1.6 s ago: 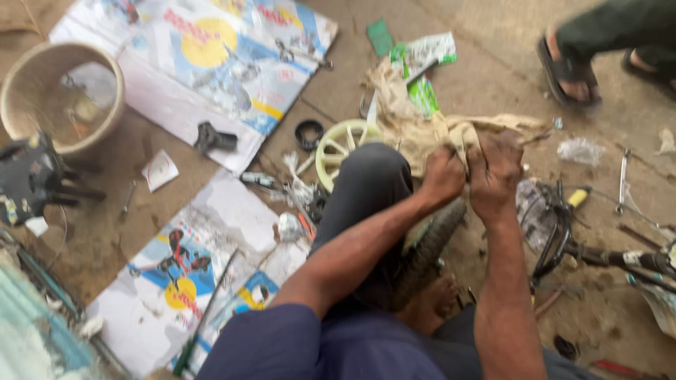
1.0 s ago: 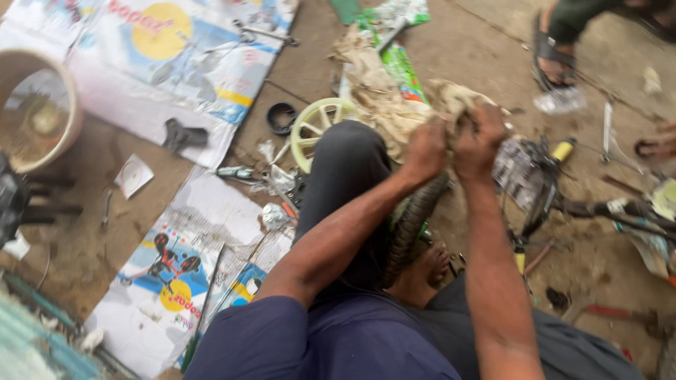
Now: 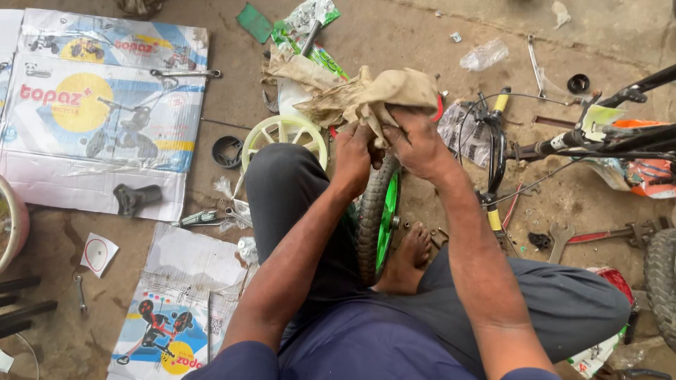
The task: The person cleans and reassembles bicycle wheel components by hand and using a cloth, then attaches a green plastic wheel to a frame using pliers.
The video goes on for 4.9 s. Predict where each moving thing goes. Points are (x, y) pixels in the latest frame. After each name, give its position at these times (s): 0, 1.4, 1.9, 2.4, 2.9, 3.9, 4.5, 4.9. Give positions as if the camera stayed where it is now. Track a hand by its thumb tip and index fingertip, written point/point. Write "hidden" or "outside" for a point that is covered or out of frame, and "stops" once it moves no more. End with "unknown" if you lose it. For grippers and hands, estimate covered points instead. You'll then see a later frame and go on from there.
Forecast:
dirty beige cloth rag: (364, 97) (368, 106) (370, 116) (364, 113) (365, 114) (386, 129) (388, 135) (385, 124)
dark metal axle rod: hidden (438, 112) (428, 104) (417, 102) (415, 100) (417, 134) (430, 135) (440, 128)
left hand: (367, 123)/(379, 138) (392, 143)/(403, 149) (391, 139)/(401, 147) (390, 142)/(399, 160) (393, 145)/(399, 157) (412, 172)/(414, 169) (419, 175)/(414, 180) (408, 177)/(407, 177)
right hand: (389, 129)/(383, 115) (402, 129)/(403, 119) (435, 132)/(426, 136) (414, 119)/(411, 115) (400, 132)/(401, 122) (442, 160)/(433, 167) (476, 146)/(469, 143) (417, 157)/(421, 152)

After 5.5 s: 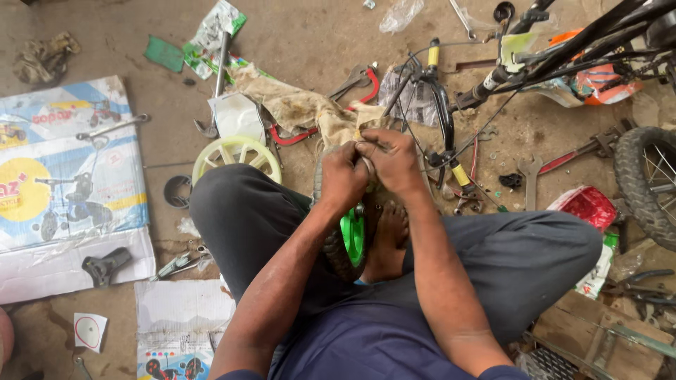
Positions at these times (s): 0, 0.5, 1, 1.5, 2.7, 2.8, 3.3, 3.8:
dirty beige cloth rag: (319, 111) (319, 113) (322, 118) (332, 122) (332, 121) (329, 120) (338, 119) (338, 121)
dark metal axle rod: (387, 111) (395, 105) (401, 110) (396, 133) (404, 107) (406, 109) (391, 136) (416, 133)
left hand: (363, 153)/(362, 153) (368, 153)/(367, 143) (367, 152)/(363, 151) (378, 157)/(374, 144) (362, 147)/(376, 159) (363, 151)/(373, 169) (376, 156)/(381, 154) (368, 158)/(375, 170)
right hand: (362, 146)/(364, 134) (379, 122)/(377, 116) (366, 141)/(364, 134) (429, 119)/(419, 122) (391, 148)/(387, 137) (378, 147)/(374, 135) (422, 112)/(418, 101) (395, 164)/(382, 145)

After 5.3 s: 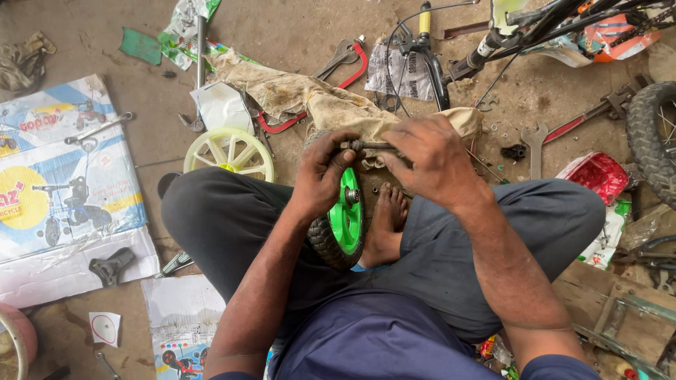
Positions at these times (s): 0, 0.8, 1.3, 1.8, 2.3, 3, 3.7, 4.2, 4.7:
dark metal axle rod: (380, 146) (363, 141) (372, 127) (368, 138) (355, 140) (369, 135) (370, 153) (362, 146) (362, 156)
left hand: (353, 152)/(359, 139) (360, 145)/(356, 132) (342, 140)/(343, 123) (356, 145)/(360, 127) (359, 143)/(358, 129) (324, 136)/(328, 121) (337, 135)/(339, 128) (330, 122)/(335, 124) (311, 120)/(327, 111)
right hand: (381, 159)/(384, 138) (383, 139)/(380, 135) (442, 102)/(452, 92) (369, 148)/(367, 129) (370, 138)/(366, 139) (492, 102)/(487, 105) (392, 167)/(390, 160) (397, 147)/(390, 147) (385, 161)/(381, 152)

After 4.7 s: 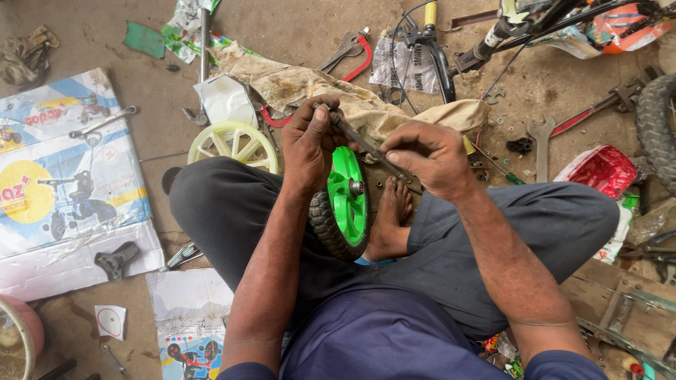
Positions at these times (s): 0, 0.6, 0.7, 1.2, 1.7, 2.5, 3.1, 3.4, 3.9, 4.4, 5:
dark metal axle rod: (370, 149) (355, 144) (348, 145) (356, 152) (356, 155) (345, 146) (345, 144) (361, 130) (367, 134) (326, 104) (323, 130)
green wheel with black tire: (342, 192) (342, 192) (342, 192) (342, 192) (342, 192) (342, 192) (342, 192) (342, 192) (342, 192) (345, 177) (400, 152)
left hand: (320, 110)/(336, 102) (319, 107)/(333, 107) (312, 104)/(326, 102) (322, 107)/(335, 104) (326, 107)/(333, 112) (336, 109)/(336, 117) (310, 106)/(322, 104) (340, 117)/(336, 90) (346, 118)/(344, 92) (313, 99)/(303, 77) (309, 123)/(293, 116)
right hand: (393, 154)/(389, 145) (380, 159)/(369, 148) (386, 170)/(373, 159) (374, 166)/(367, 137) (388, 157)/(378, 147) (366, 166)/(351, 154) (389, 156)/(390, 144) (390, 155)/(391, 141) (402, 140)/(386, 136) (318, 223)/(329, 179) (435, 133)/(454, 101)

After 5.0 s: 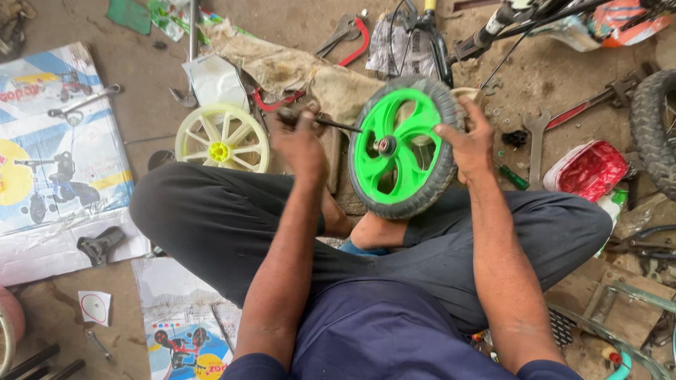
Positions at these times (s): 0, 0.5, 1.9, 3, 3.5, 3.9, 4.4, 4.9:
dirty beige cloth rag: (327, 82) (327, 82) (327, 82) (359, 99) (403, 94) (432, 97) (467, 100) (467, 100)
dark metal axle rod: (323, 121) (363, 134) (367, 138) (398, 164) (392, 170) (390, 166) stops
green wheel with black tire: (401, 147) (413, 139) (401, 142) (373, 151) (366, 155) (358, 157) (362, 155) hidden
left hand: (310, 113)/(294, 106) (349, 127)/(337, 122) (355, 126)/(362, 134) (348, 136)/(353, 143) (344, 148)/(345, 147) (359, 162)/(351, 162) (360, 160)/(353, 164) unknown
right hand: (437, 129)/(458, 97) (449, 130)/(473, 99) (420, 127)/(451, 101) (444, 136)/(448, 125) (511, 105)/(517, 102) unknown

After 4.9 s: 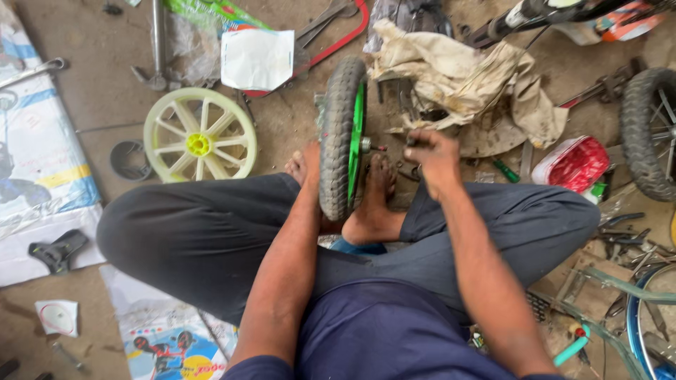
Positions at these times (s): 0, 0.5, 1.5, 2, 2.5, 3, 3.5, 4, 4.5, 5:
right hand: (409, 150)/(410, 135) (390, 152)/(390, 139) (392, 139)/(390, 133) (386, 135)/(385, 131) (389, 143)/(388, 138) (391, 133)/(389, 131) (388, 138)/(389, 125) (389, 131)/(400, 120) (388, 138)/(389, 130) (387, 139)/(390, 126)

